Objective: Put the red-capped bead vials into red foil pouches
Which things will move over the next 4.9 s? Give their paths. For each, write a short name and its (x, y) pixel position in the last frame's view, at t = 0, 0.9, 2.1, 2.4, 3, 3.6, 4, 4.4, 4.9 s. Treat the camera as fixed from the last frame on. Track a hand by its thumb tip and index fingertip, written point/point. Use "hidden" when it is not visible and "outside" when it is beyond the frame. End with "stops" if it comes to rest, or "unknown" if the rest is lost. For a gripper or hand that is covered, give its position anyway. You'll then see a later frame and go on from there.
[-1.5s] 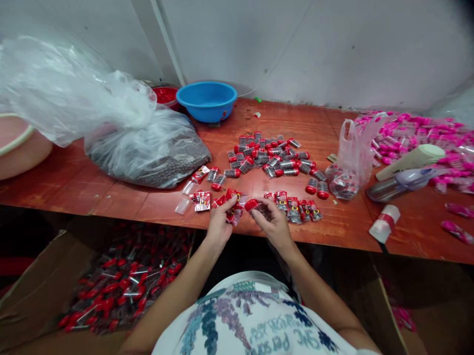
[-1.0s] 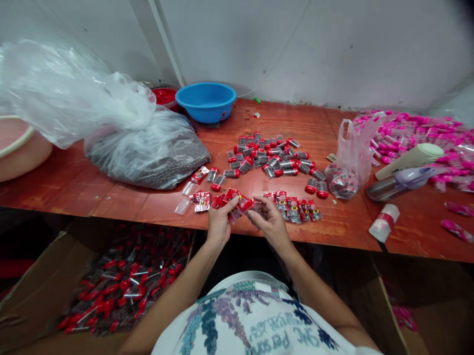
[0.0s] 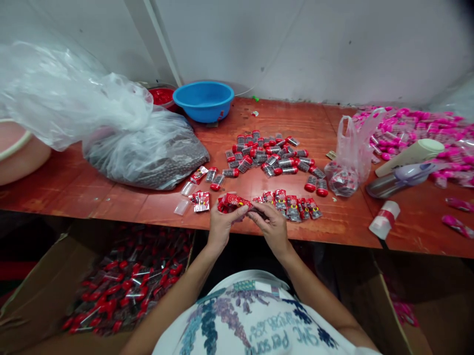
stack of empty red foil pouches: (227, 204) (228, 202) (243, 212) (253, 218) (262, 203) (327, 240) (312, 235) (272, 220) (227, 214)
bunch of filled red foil pouches: (293, 206) (293, 206) (293, 206) (293, 206) (289, 204) (341, 251) hidden hidden hidden
red-capped bead vial: (252, 208) (254, 211) (262, 214) (272, 218) hidden hidden hidden hidden hidden
red foil pouch: (239, 203) (238, 200) (255, 208) (264, 211) hidden hidden hidden hidden hidden
red-capped bead vial: (321, 187) (321, 187) (321, 187) (321, 187) (321, 187) (321, 187) (321, 187) (321, 187) (311, 194)
left hand: (246, 208)/(235, 193) (249, 208)/(239, 201) (258, 212)/(254, 204) (272, 224)/(267, 216) (266, 213)/(267, 186) (315, 246)/(339, 232) (322, 239)/(317, 212) (284, 219)/(273, 200) (231, 203)/(229, 202)
right hand: (252, 215)/(250, 203) (249, 218)/(252, 209) (265, 222)/(266, 209) (272, 224)/(273, 213) (286, 218)/(286, 192) (331, 265)/(347, 248) (330, 250)/(330, 245) (284, 220)/(282, 209) (318, 194)/(309, 187)

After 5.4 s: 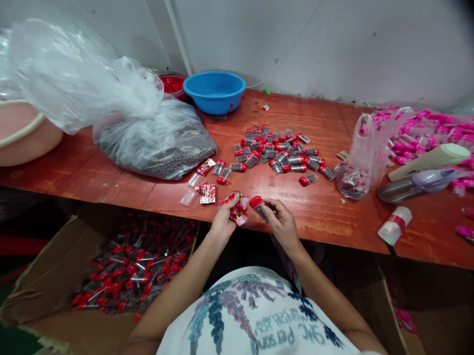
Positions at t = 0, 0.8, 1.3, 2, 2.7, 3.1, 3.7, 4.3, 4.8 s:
stack of empty red foil pouches: (236, 208) (235, 198) (236, 199) (241, 200) (249, 212) (250, 208) (248, 203) (252, 201) (241, 200)
red foil pouch: hidden (247, 198) (248, 200) (250, 196) (257, 204) (293, 206) stops
left hand: (239, 195)/(238, 194) (250, 200)/(238, 185) (253, 204)/(239, 183) (257, 208)/(247, 184) (262, 209)/(255, 198) (260, 209)/(253, 196) (262, 201)/(260, 199) (263, 200)/(258, 199) (249, 194)/(246, 195)
right hand: (267, 208)/(263, 202) (262, 209)/(259, 202) (261, 215)/(259, 200) (265, 212)/(264, 203) (265, 216)/(265, 204) (292, 209)/(293, 203) (266, 206)/(263, 205) (267, 201)/(264, 207) (311, 184)/(306, 179)

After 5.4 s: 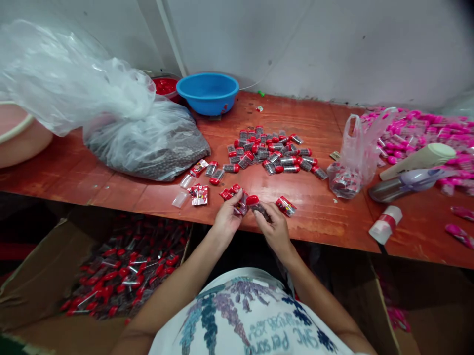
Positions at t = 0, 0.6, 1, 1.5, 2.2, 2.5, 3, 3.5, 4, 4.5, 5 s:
stack of empty red foil pouches: (234, 198) (231, 195) (230, 194) (231, 195) (233, 197) (233, 196) (237, 197) (243, 206) (244, 196) (234, 193) (229, 197)
red foil pouch: hidden (244, 194) (245, 194) (246, 194) (247, 196) (248, 198) (252, 199) (289, 198) (298, 202) stops
red-capped bead vial: (269, 167) (269, 167) (269, 167) (269, 167) (269, 167) (269, 167) (269, 167) (269, 167) (269, 167) (269, 167) (260, 177)
left hand: (242, 192)/(238, 192) (249, 198)/(241, 195) (252, 200)/(244, 198) (251, 200)/(243, 199) (255, 205)/(249, 199) (255, 207)/(250, 202) (256, 207)/(251, 200) (255, 205)/(254, 197) (256, 195)/(251, 193) (243, 191)/(237, 189) (237, 191)/(234, 191)
right hand: (257, 214)/(252, 204) (257, 214)/(257, 201) (260, 214)/(258, 200) (260, 215)/(257, 201) (261, 214)/(260, 202) (258, 215)/(258, 204) (260, 217)/(260, 199) (292, 206)/(291, 196) (262, 199)/(258, 191) (253, 184)/(250, 177) (262, 182)/(259, 177)

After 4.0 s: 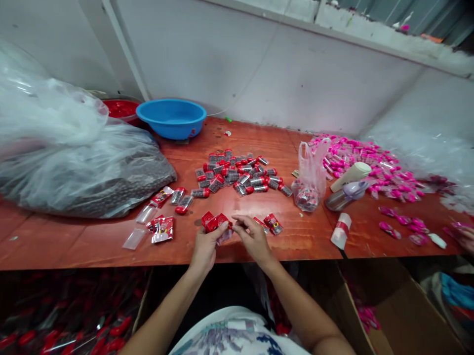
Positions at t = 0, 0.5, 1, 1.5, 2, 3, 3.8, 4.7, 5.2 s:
stack of empty red foil pouches: (216, 226) (204, 224) (200, 229) (199, 231) (198, 230) (190, 224) (204, 227) (210, 238) (187, 233)
red-capped bead vial: (240, 188) (240, 188) (233, 201) (226, 230) (226, 232) (225, 233) (228, 236) hidden hidden
red foil pouch: hidden hidden hidden hidden (210, 230) (209, 222) (216, 228) (273, 223) (271, 223)
left hand: (228, 223)/(223, 221) (214, 220)/(208, 218) (208, 220)/(205, 221) (208, 220)/(205, 221) (210, 220)/(204, 221) (216, 225)/(206, 223) (226, 236)/(220, 227) (224, 234)/(218, 228) (199, 229)/(193, 226)
right hand: (235, 227)/(230, 218) (225, 210)/(222, 204) (235, 206)/(232, 201) (229, 236)/(228, 222) (227, 238)/(226, 225) (229, 241)/(225, 226) (229, 242)/(229, 224) (264, 227)/(268, 220) (209, 225)/(200, 219)

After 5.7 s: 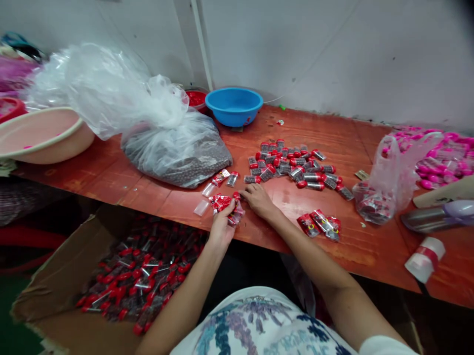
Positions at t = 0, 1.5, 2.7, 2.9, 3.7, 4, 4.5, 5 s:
stack of empty red foil pouches: (230, 208) (252, 207) (260, 207) (259, 206) (258, 206) (260, 207) (262, 205) (266, 209)
red-capped bead vial: (240, 194) (277, 221) (289, 221) (286, 222) stops
red foil pouch: hidden (272, 213) (285, 207) (282, 206) (279, 208) (280, 209) (280, 211) (282, 214)
left hand: (237, 200)/(233, 200) (276, 219)/(264, 201) (285, 222)/(277, 209) (283, 216)/(276, 210) (281, 217)/(274, 211) (284, 221)/(280, 210) (286, 224)/(278, 207) (290, 224)/(277, 216)
right hand: (244, 199)/(239, 193) (282, 225)/(276, 215) (297, 222)/(294, 218) (292, 225)/(293, 220) (285, 230)/(287, 225) stops

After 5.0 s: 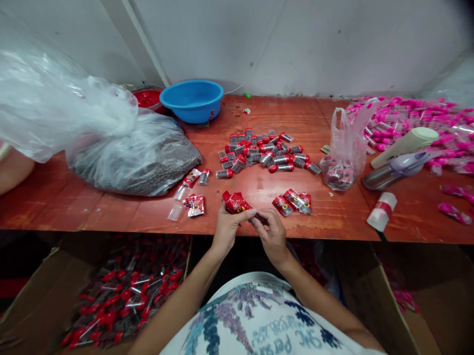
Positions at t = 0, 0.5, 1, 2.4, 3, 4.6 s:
stack of empty red foil pouches: (230, 202) (224, 202) (227, 207) (229, 210) (201, 209) (222, 212)
red foil pouch: (241, 204) (242, 200) (244, 202) (288, 198) stops
red-capped bead vial: (224, 174) (224, 174) (224, 174) (224, 174) (224, 174) (249, 204)
left hand: (255, 211)/(244, 206) (248, 207)/(242, 202) (251, 212)/(245, 208) (239, 208)/(238, 205) (211, 203)/(205, 203) (227, 200)/(223, 200)
right hand: (255, 220)/(254, 214) (255, 219)/(257, 208) (255, 221)/(260, 203) (283, 204)/(288, 195) (222, 191)/(216, 186) (248, 215)/(249, 198)

